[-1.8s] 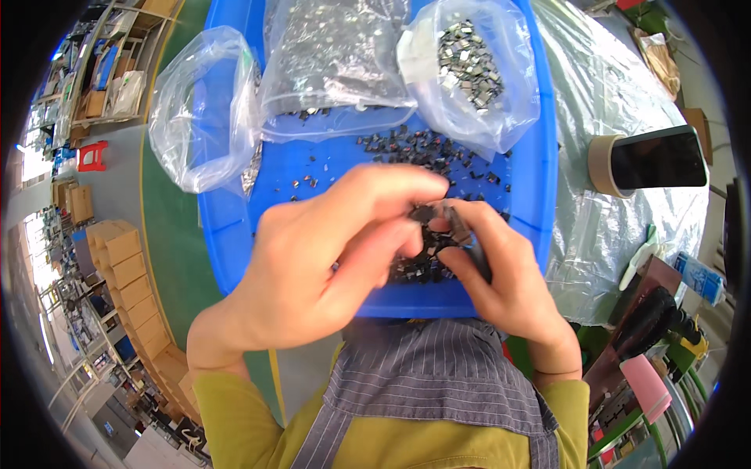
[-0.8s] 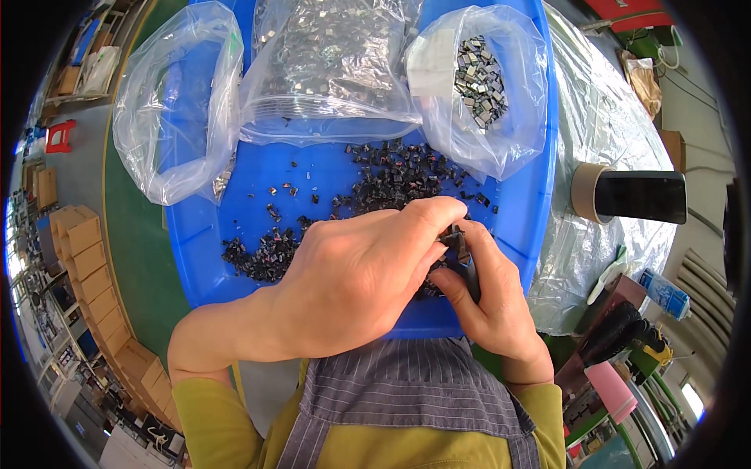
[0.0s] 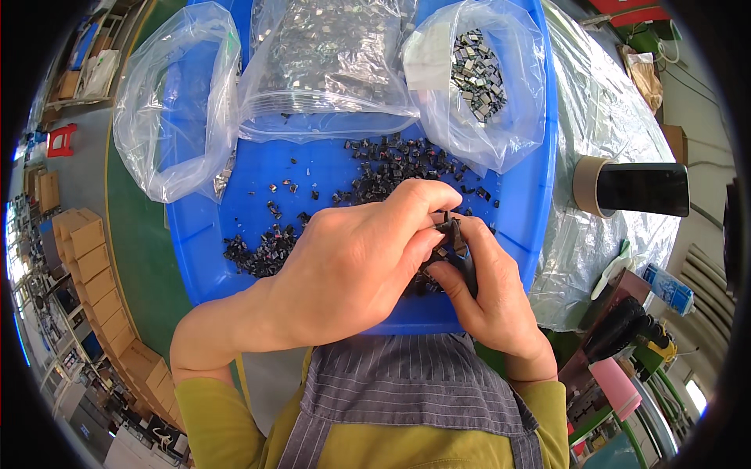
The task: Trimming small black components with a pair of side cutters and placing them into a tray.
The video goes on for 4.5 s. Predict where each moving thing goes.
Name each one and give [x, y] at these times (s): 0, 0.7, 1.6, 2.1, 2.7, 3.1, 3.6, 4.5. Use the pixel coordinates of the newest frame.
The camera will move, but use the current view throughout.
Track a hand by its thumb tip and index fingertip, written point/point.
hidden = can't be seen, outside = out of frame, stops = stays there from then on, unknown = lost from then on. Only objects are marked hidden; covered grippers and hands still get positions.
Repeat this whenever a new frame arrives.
side cutters with dark and blue handles: [461, 252] [459, 251] [453, 256] [451, 267] [447, 269] [439, 267] [443, 264] [451, 266]
small black and silver component: [444, 225] [442, 226] [437, 237] [435, 240] [432, 244] [429, 240] [430, 235] [442, 253]
left hand: [421, 231]/[454, 190] [424, 231]/[458, 193] [415, 239]/[451, 200] [411, 250]/[448, 233] [419, 242]/[424, 213] [412, 238]/[414, 219] [417, 232]/[416, 218] [435, 237]/[461, 216]
right hand: [434, 269]/[441, 220] [434, 269]/[441, 222] [432, 271]/[440, 242] [428, 287]/[434, 263] [432, 300]/[425, 262] [425, 297]/[420, 261] [425, 298]/[425, 266] [432, 293]/[436, 259]

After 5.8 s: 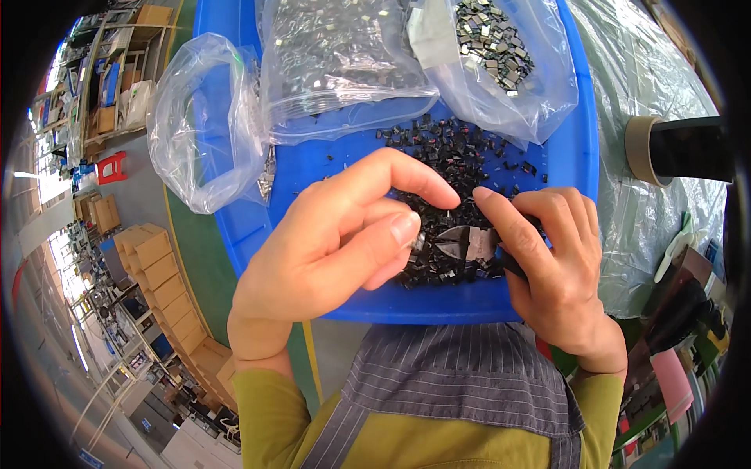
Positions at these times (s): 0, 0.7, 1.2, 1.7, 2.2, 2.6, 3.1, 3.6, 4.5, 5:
side cutters with dark and blue handles: [483, 244] [476, 255] [473, 256] [475, 260] [475, 262] [473, 259] [474, 251] [476, 245] [481, 234] [486, 220]
small black and silver component: [418, 240] [419, 261] [419, 264] [419, 268] [419, 269] [419, 266] [419, 258] [422, 256] [429, 238] [423, 207]
left hand: [415, 214]/[436, 196] [415, 241]/[444, 217] [421, 245]/[450, 221] [412, 250]/[445, 226] [414, 251]/[443, 227] [419, 247]/[448, 228] [423, 238]/[444, 215] [422, 230]/[445, 208] [415, 214]/[454, 197] [402, 191]/[430, 183]
right hand: [511, 245]/[482, 193] [514, 247]/[481, 200] [511, 245]/[478, 201] [513, 249]/[481, 205] [509, 250]/[481, 204] [510, 248]/[481, 201] [521, 248]/[484, 196] [525, 238]/[486, 184] [517, 249]/[483, 193] [525, 234]/[493, 169]

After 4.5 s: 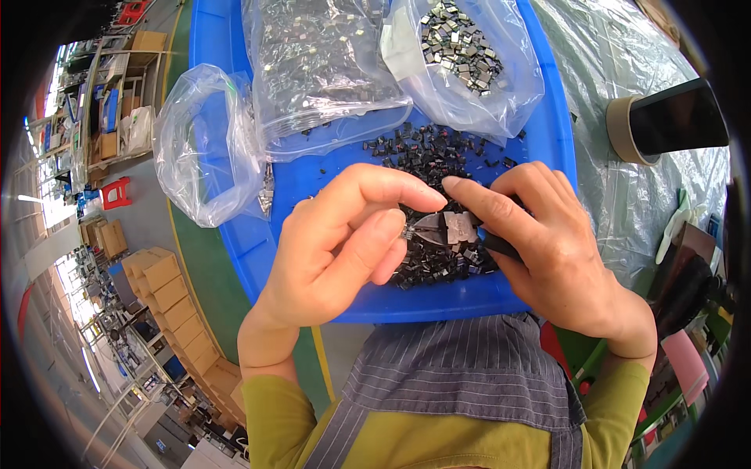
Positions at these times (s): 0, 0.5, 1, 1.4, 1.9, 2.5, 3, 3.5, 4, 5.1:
side cutters with dark and blue handles: [465, 229] [468, 215] [465, 208] [462, 210] [460, 213] [455, 221] [457, 219] [456, 224] [455, 222] [455, 231]
small black and silver component: [407, 232] [397, 204] [402, 200] [406, 200] [405, 205] [405, 211] [408, 206] [410, 211] stops
left hand: [392, 211]/[428, 193] [374, 190]/[405, 183] [382, 197]/[401, 177] [385, 198]/[403, 179] unknown
right hand: [504, 241]/[460, 189] [510, 225]/[467, 165] [504, 218]/[464, 155] [500, 217]/[464, 156] [497, 221]/[464, 162] [489, 239]/[465, 194] [488, 239]/[464, 185] [486, 247]/[470, 203] [476, 238]/[465, 199] [457, 258]/[462, 229]

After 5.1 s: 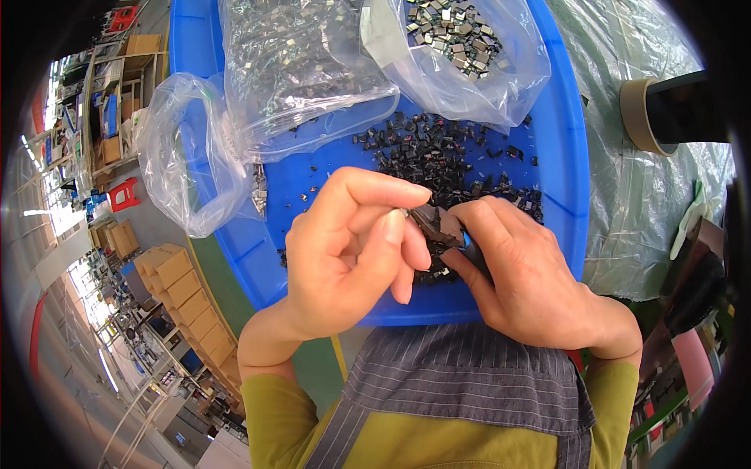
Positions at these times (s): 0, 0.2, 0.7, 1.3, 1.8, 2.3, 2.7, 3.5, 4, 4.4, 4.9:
side cutters with dark and blue handles: [454, 231] [456, 223] [458, 225] [454, 243] [466, 220] [463, 216] [463, 222] [460, 225] [450, 219] [444, 217] [451, 223]
left hand: [392, 218]/[415, 186] [388, 205]/[411, 188] [391, 218]/[412, 192] [382, 213]/[418, 199] [380, 208]/[410, 174] [396, 213]/[410, 172] [384, 210]/[408, 183] [389, 228]/[404, 190] [384, 213]/[402, 193] [387, 214]/[394, 194] [386, 204]/[405, 207]
right hand: [457, 259]/[462, 229] [470, 244]/[462, 202] [486, 247]/[469, 204] [456, 279]/[463, 249] [482, 241]/[466, 194] [492, 238]/[469, 174] [489, 231]/[469, 191] [497, 244]/[469, 189] [495, 236]/[467, 183] [490, 237]/[453, 187] [487, 235]/[454, 191]

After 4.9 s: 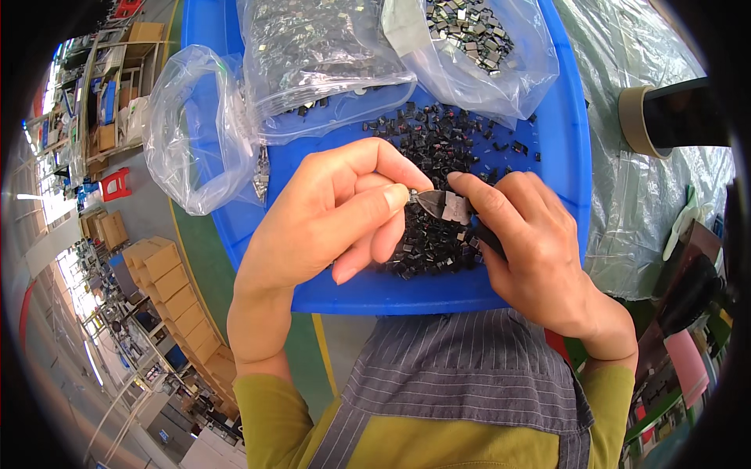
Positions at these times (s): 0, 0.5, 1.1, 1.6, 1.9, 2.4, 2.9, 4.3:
side cutters with dark and blue handles: [459, 210] [464, 225] [466, 230] [465, 232] [468, 239] [464, 241] [462, 243] [466, 215]
small black and silver component: [412, 196] [417, 198] [420, 201] [418, 201] [421, 202] [417, 208] [416, 211] [415, 198]
left hand: [401, 184]/[416, 190] [399, 194]/[421, 195] [403, 198]/[422, 186] [401, 206]/[426, 173] [406, 186]/[418, 185] [402, 191]/[418, 193] [402, 196]/[425, 191] [395, 177]/[415, 182]
right hand: [492, 224]/[463, 178] [474, 248]/[449, 206] [471, 259]/[444, 213] [468, 260]/[446, 217] [467, 274]/[443, 234] [466, 276]/[441, 232] [465, 278]/[441, 236] [494, 231]/[463, 163]

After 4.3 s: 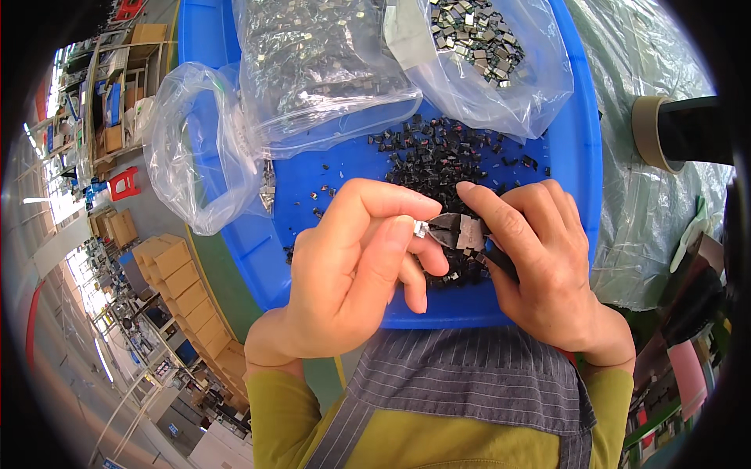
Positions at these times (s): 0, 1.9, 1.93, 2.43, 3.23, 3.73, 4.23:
left hand: [399, 211]/[421, 208] [400, 243]/[418, 204] [400, 245]/[417, 205] [404, 245]/[417, 207] [400, 222]/[426, 205] [400, 226]/[436, 183] [402, 219]/[419, 191]
right hand: [500, 249]/[471, 186] [507, 248]/[476, 182] [507, 248]/[476, 182] [511, 247]/[478, 183] [469, 275]/[454, 227] [471, 277]/[458, 235] [477, 264]/[462, 224]

